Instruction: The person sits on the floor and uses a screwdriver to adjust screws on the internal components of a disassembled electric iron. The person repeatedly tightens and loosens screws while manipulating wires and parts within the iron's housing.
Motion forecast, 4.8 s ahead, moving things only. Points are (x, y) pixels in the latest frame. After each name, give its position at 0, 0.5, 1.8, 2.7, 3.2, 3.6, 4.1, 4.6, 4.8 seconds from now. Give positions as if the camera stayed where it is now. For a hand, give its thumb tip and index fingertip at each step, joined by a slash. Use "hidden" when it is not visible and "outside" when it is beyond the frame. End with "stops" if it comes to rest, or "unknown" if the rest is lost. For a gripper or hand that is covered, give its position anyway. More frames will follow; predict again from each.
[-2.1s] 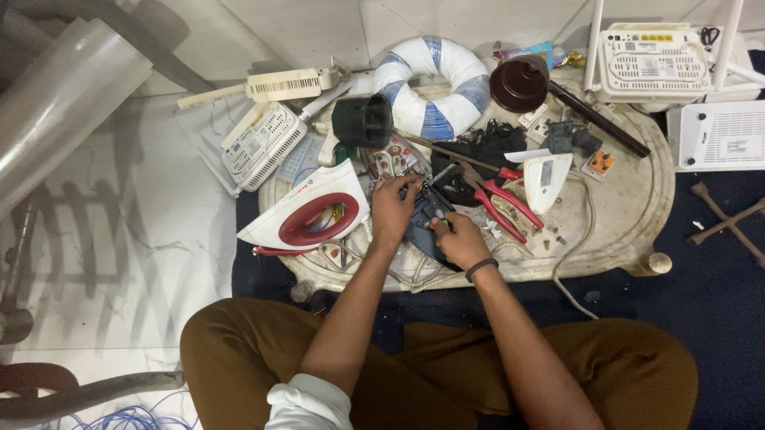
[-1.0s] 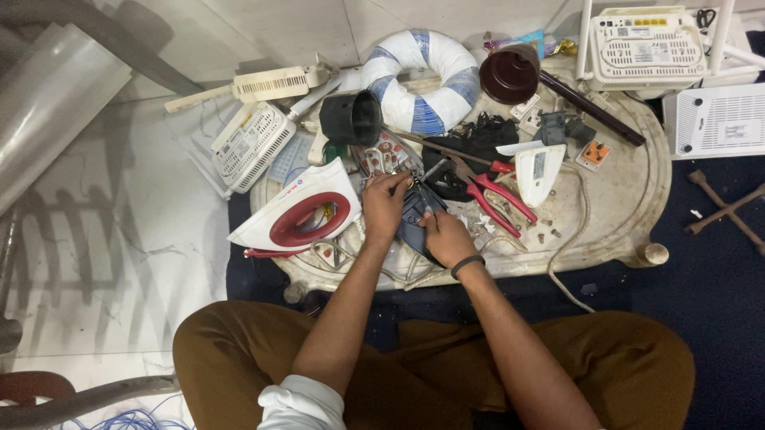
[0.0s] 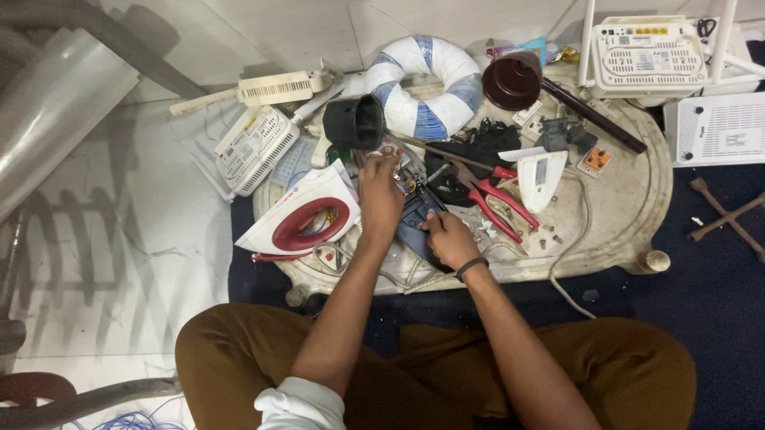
green-handled screwdriver: (433, 205) (436, 212) (442, 222) (432, 224) (453, 216) (449, 216) stops
metal iron soleplate: (392, 160) (395, 164) (398, 165) (385, 155) (406, 150) (406, 149) (404, 148) stops
black plastic cup-shaped part: (355, 122) (355, 122) (348, 127) (327, 115) (313, 127) stops
left hand: (388, 185)/(398, 156) (407, 174)/(420, 159) (411, 162)/(421, 160) (393, 171)/(413, 159) (409, 173)/(415, 168) (409, 172)/(414, 163) (407, 166)/(412, 156) (392, 161)/(391, 155) (389, 159)/(390, 155)
right hand: (429, 213)/(426, 231) (431, 216)/(429, 233) (432, 225)/(433, 237) (427, 228)/(433, 238) (447, 219)/(454, 226) (444, 219)/(453, 229) (443, 222)/(449, 229) (440, 222)/(446, 228) (439, 221)/(444, 224)

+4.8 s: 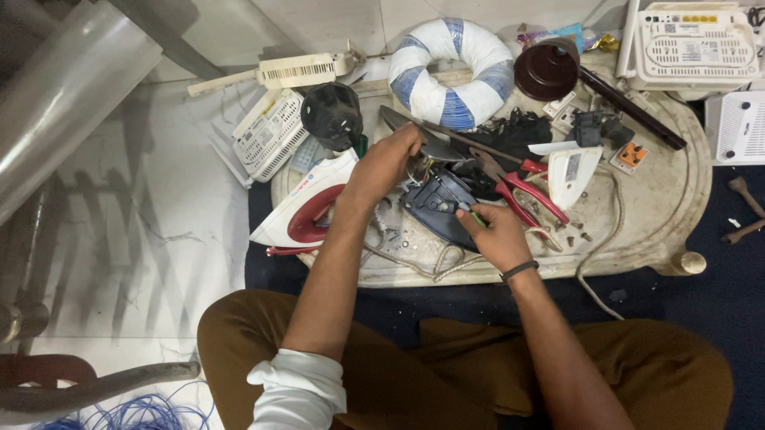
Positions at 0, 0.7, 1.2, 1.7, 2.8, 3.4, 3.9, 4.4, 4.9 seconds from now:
right hand: (459, 215)/(462, 218) (457, 211)/(458, 211) (455, 210)/(458, 211) (455, 211)/(458, 211) (454, 215)/(470, 201) (458, 205)/(470, 208) stops

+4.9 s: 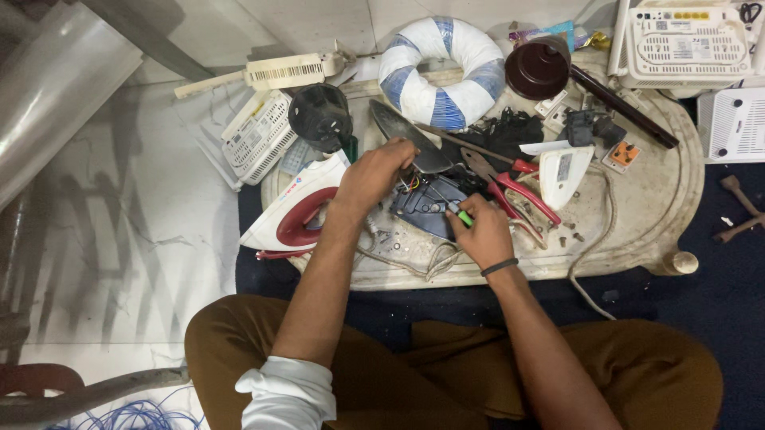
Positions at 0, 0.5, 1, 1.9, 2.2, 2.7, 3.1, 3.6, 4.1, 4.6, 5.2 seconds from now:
left hand: (400, 164)/(401, 160) (399, 160)/(400, 158) (402, 161)/(404, 159) (397, 165)/(418, 153) (399, 165)/(418, 152) (401, 167)/(418, 153) (402, 167)/(419, 153) (401, 168)/(419, 154) (401, 167)/(419, 153) (401, 168)/(418, 155) (408, 172)/(420, 161)
right hand: (449, 214)/(464, 211) (446, 210)/(458, 212) (448, 206)/(446, 227) (452, 206)/(461, 198) (451, 203)/(449, 215) (459, 206)/(470, 198) (454, 208)/(464, 201) (457, 211)/(462, 217) (461, 208)/(470, 203) (458, 211)/(473, 212) (463, 215)/(473, 202)

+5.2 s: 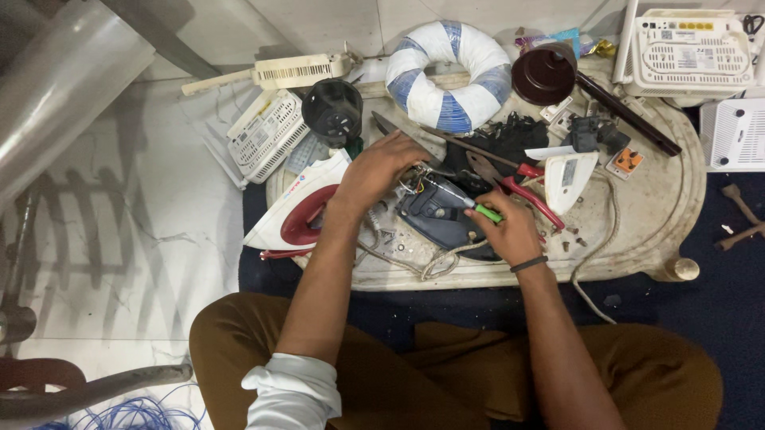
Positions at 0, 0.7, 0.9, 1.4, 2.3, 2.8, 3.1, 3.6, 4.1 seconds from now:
metal iron soleplate: (410, 143) (405, 153) (406, 155) stops
right hand: (468, 213)/(478, 201) (468, 216)/(477, 203) (467, 216)/(476, 203) (469, 213)/(469, 226) (466, 209)/(462, 225) (463, 220)/(473, 215) (465, 215)/(468, 215) (463, 224)/(473, 215) (467, 215)/(477, 202)

